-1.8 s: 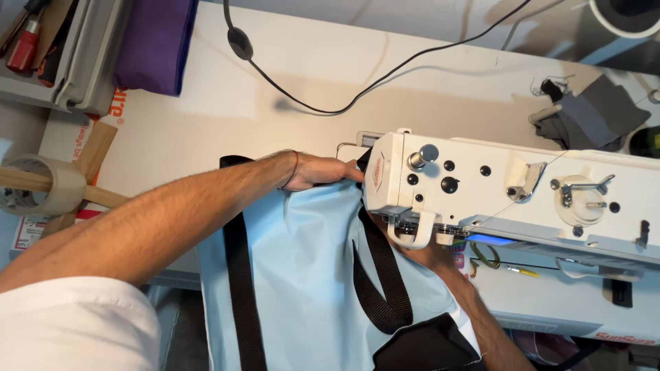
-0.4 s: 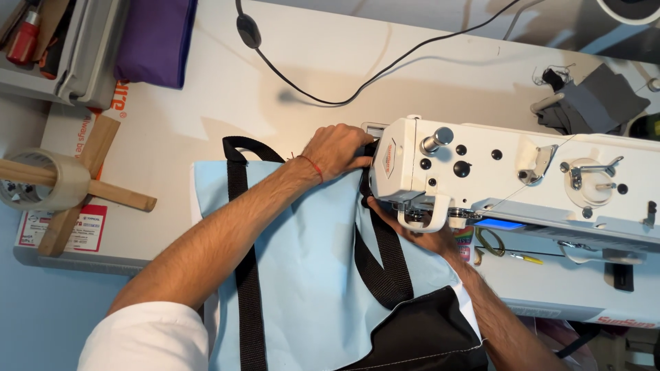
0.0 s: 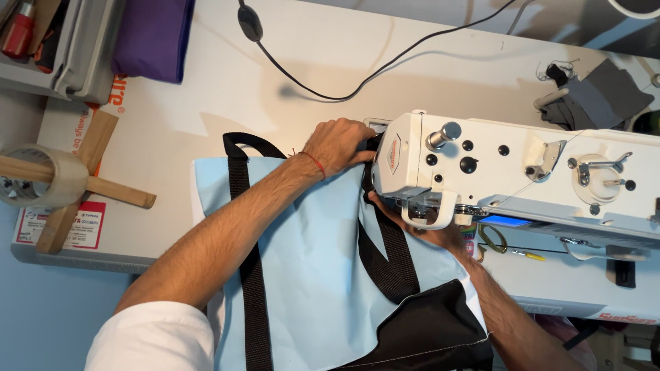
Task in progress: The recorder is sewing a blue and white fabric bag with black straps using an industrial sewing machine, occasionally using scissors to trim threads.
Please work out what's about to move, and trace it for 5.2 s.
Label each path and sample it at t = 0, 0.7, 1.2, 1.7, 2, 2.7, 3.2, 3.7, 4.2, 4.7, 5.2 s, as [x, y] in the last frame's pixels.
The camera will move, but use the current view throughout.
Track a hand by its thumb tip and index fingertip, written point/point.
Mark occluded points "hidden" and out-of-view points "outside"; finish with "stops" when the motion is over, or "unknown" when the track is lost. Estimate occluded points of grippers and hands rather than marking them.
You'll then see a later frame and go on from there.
blue and white fabric bag with black straps: [330, 268] [334, 269] [331, 269] [338, 277] [335, 278] [327, 275] [319, 265] [311, 263] [324, 291] [362, 291] [356, 295]
gold-handled scissors: [490, 237] [490, 237] [490, 237] [490, 237] [490, 237] [492, 250] [547, 288] outside [658, 298] stops
left hand: [374, 161]/[370, 138] [377, 157]/[367, 138] [375, 158]/[367, 139] [381, 156]/[372, 145] [379, 155]/[367, 150] [362, 155]/[366, 134] [342, 146]/[340, 136] [340, 142]/[340, 131] [353, 159]/[357, 139] [347, 172]/[339, 162] [337, 177]/[326, 169]
right hand: [413, 251]/[404, 230] [413, 255]/[402, 235] [411, 234]/[397, 211] [455, 258]/[437, 230] [602, 355]/[584, 307] [499, 288]/[515, 261] [568, 351]/[585, 330] outside outside/[508, 367] [612, 336]/[589, 335] unknown

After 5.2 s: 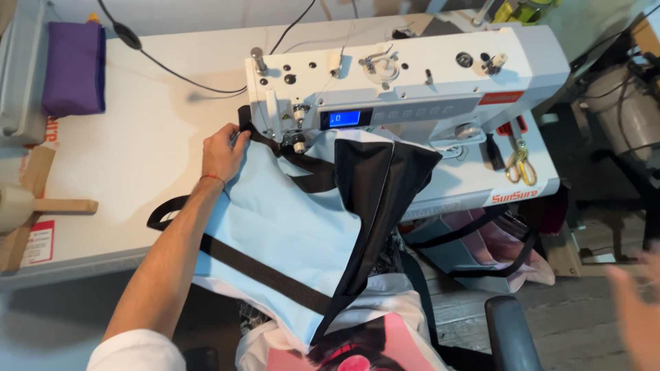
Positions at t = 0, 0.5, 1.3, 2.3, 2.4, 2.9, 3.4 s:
blue and white fabric bag with black straps: [299, 227] [301, 219] [329, 192] [345, 194] [345, 194] [345, 203] [343, 204]
left hand: [247, 133]/[240, 132] [245, 133]/[238, 135] [245, 165]/[244, 163] [253, 161]/[269, 163] [245, 156]/[246, 151] [270, 177]/[269, 147] [263, 185]/[261, 144]

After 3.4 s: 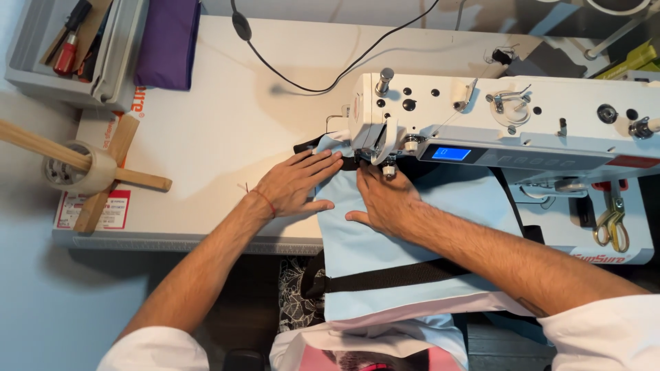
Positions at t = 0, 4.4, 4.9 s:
blue and white fabric bag with black straps: [415, 247] [423, 220] [418, 225]
left hand: [334, 207]/[339, 163] [357, 201]/[356, 165] [357, 205]/[354, 164]

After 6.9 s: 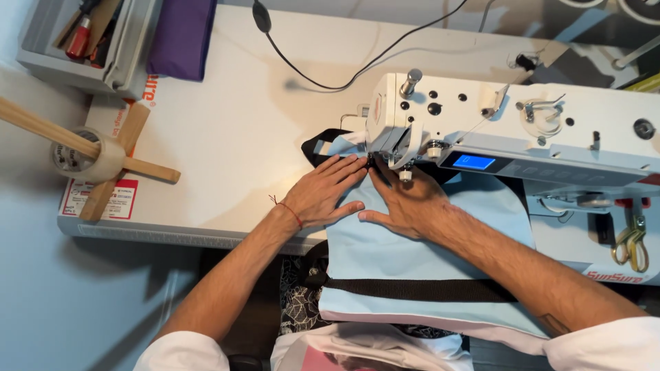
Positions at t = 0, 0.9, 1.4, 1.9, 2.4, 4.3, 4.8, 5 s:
blue and white fabric bag with black straps: [423, 253] [424, 254] [421, 251] [424, 248] [424, 246] [440, 238] stops
left hand: [364, 205]/[363, 168] [356, 205]/[363, 166] [355, 202]/[360, 164] [356, 200]/[361, 161] [355, 198]/[363, 159] [369, 175]/[372, 163] [367, 173]/[368, 162] [364, 167]/[367, 157]

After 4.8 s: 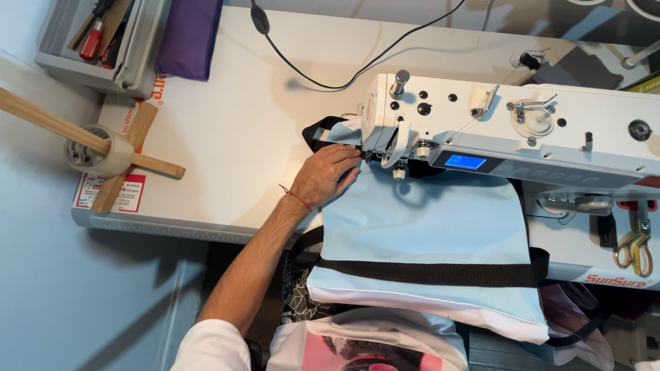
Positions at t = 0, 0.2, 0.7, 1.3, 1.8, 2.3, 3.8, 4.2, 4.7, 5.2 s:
blue and white fabric bag with black straps: [425, 235] [425, 232] [413, 236] [394, 191] [385, 123] [378, 123] [351, 122] [358, 129] stops
left hand: [356, 171]/[357, 160] [352, 165]/[355, 155] [352, 142]/[368, 137] [341, 160]/[351, 143] [354, 174]/[350, 153] [359, 185]/[344, 157] [362, 203]/[360, 164] [359, 208]/[358, 174] [360, 196]/[358, 175] [361, 197]/[359, 171]

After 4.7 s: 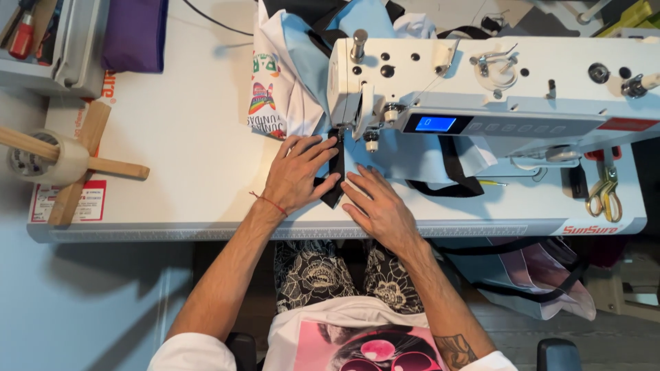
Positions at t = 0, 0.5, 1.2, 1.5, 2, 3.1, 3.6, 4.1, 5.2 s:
blue and white fabric bag with black straps: [325, 98] [324, 97] [322, 101] [321, 101] [313, 103] stops
left hand: [337, 175]/[333, 152] [338, 175]/[334, 148] [336, 176]/[331, 149] [335, 173]/[332, 152] [329, 195]/[340, 207] [343, 189]/[337, 174] [332, 141]/[327, 138] [335, 142]/[329, 141] [318, 191]/[313, 186]
right hand: [345, 207]/[344, 184] [344, 208]/[344, 183] [361, 158]/[358, 152] [346, 193]/[343, 187] [344, 239]/[343, 230] [346, 194]/[344, 195] [356, 133]/[354, 132] [353, 128]/[352, 127] [329, 190]/[326, 181]

